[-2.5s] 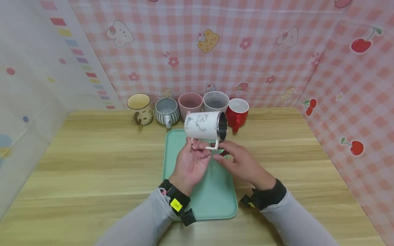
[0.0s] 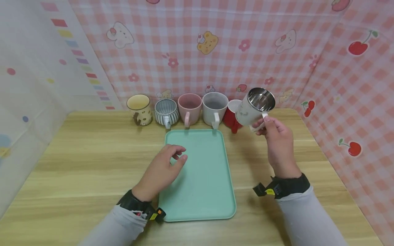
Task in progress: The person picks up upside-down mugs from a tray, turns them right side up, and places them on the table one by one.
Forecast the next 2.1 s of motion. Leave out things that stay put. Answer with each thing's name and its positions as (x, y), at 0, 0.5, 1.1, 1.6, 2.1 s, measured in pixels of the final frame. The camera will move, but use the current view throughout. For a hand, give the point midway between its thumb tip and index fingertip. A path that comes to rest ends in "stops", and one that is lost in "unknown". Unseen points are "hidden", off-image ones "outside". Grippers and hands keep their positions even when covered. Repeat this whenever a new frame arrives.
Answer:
white mug with steel interior: (255, 107) (266, 107) (259, 110) stops
left hand: (186, 152) (166, 148) (163, 148) unknown
right hand: (257, 119) (265, 116) (260, 116) stops

